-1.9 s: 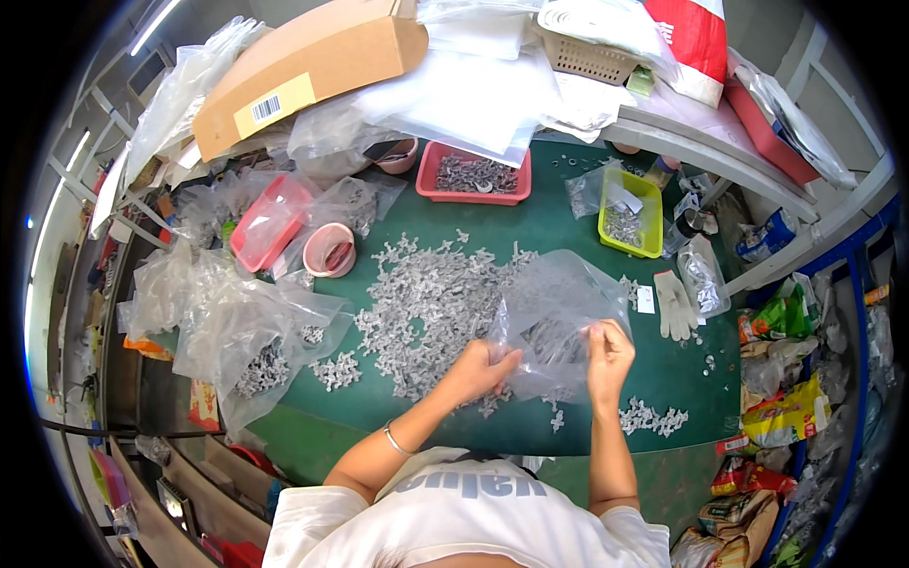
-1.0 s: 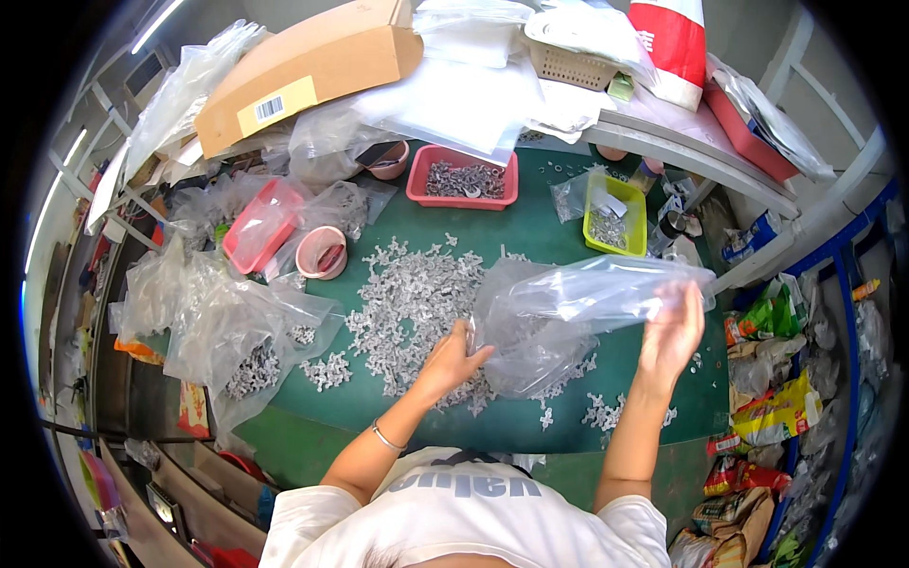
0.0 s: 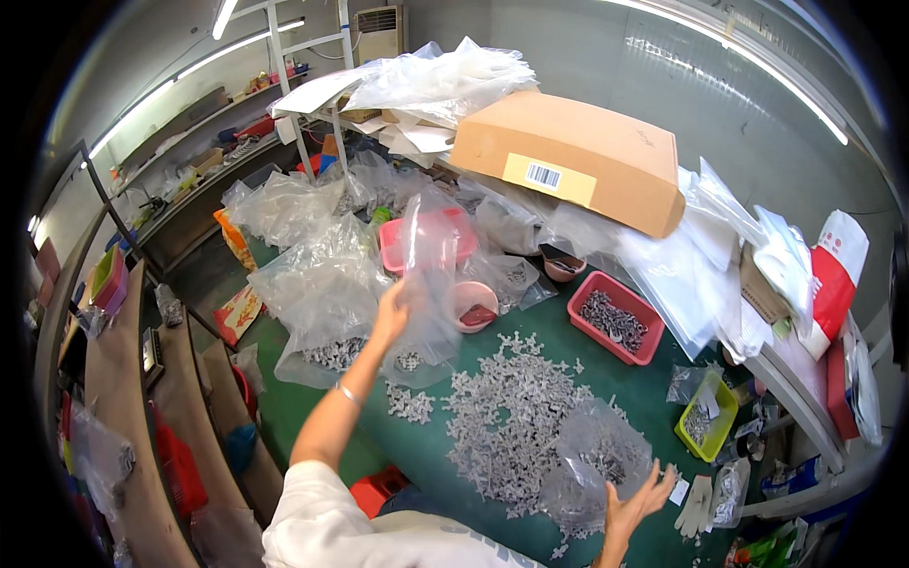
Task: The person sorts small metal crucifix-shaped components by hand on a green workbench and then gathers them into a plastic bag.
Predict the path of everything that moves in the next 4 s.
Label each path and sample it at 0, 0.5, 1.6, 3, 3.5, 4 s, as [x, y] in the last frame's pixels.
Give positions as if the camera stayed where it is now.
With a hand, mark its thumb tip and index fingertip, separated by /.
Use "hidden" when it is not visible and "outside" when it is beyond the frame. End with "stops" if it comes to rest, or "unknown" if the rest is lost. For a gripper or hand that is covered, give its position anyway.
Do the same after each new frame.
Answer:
empty clear plastic bag: [429, 284] [413, 251] [427, 238] stops
clear plastic bag holding metal parts: [596, 461] [596, 461] [745, 565] [677, 527] [663, 527] [663, 527]
left hand: [408, 303]/[414, 272] [403, 247]/[404, 230] [747, 486]/[712, 499] [672, 473]/[674, 464] [482, 480]/[502, 472] [458, 474]/[476, 469]
right hand: [611, 491]/[662, 464] [602, 498]/[659, 478] [786, 566]/[775, 564] [659, 565]/[681, 566] [542, 510]/[549, 496] [507, 503]/[517, 496]

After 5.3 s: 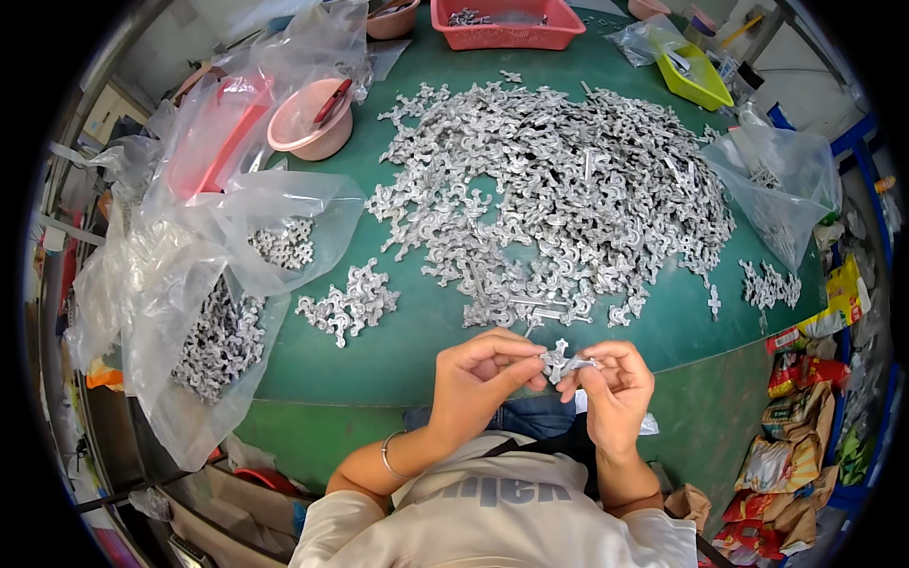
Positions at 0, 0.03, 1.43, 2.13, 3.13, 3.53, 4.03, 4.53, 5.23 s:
small metal cross piece: [561, 364] [561, 361] [579, 384] [578, 377] [594, 383] [583, 360] [691, 111] [726, 139] hidden
left hand: [534, 363]/[540, 349] [533, 362]/[541, 349] [548, 369]/[568, 359] [551, 360]/[565, 351] [555, 372]/[569, 358] [555, 351]/[569, 341] [536, 334]/[544, 320] [503, 323]/[514, 309] [502, 344]/[516, 315]
right hand: [582, 366]/[586, 352] [582, 365]/[586, 352] [586, 414]/[607, 389] [591, 400]/[592, 402] [602, 397]/[619, 387] [613, 374]/[611, 363] [703, 123]/[699, 123] [726, 145]/[726, 139] [561, 308]/[582, 268]

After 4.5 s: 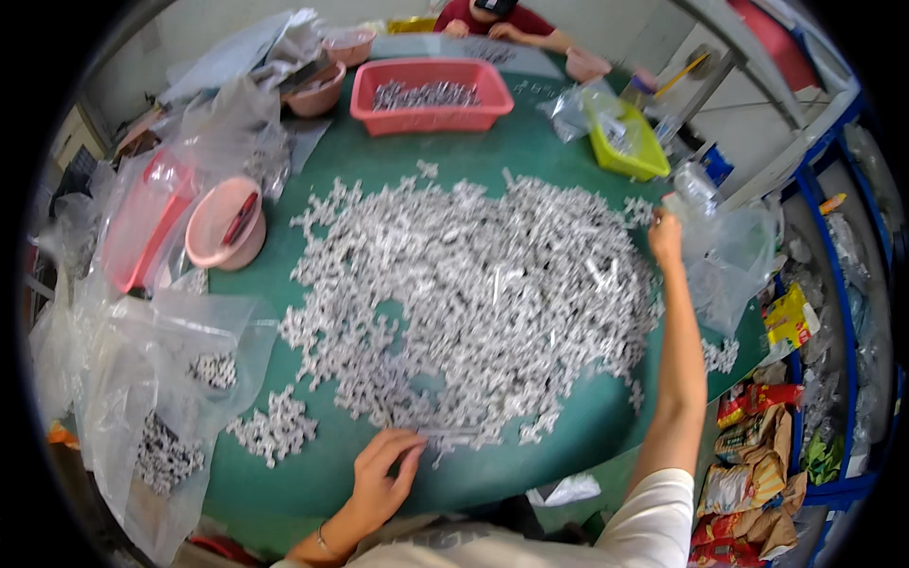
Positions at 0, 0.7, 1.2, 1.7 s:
left hand: [413, 452]/[421, 441] [417, 462]/[426, 437] [402, 469]/[404, 445] [406, 474]/[408, 451]
right hand: [654, 221]/[655, 213] [469, 431]/[486, 396] [507, 438]/[504, 426] [517, 423]/[527, 415]

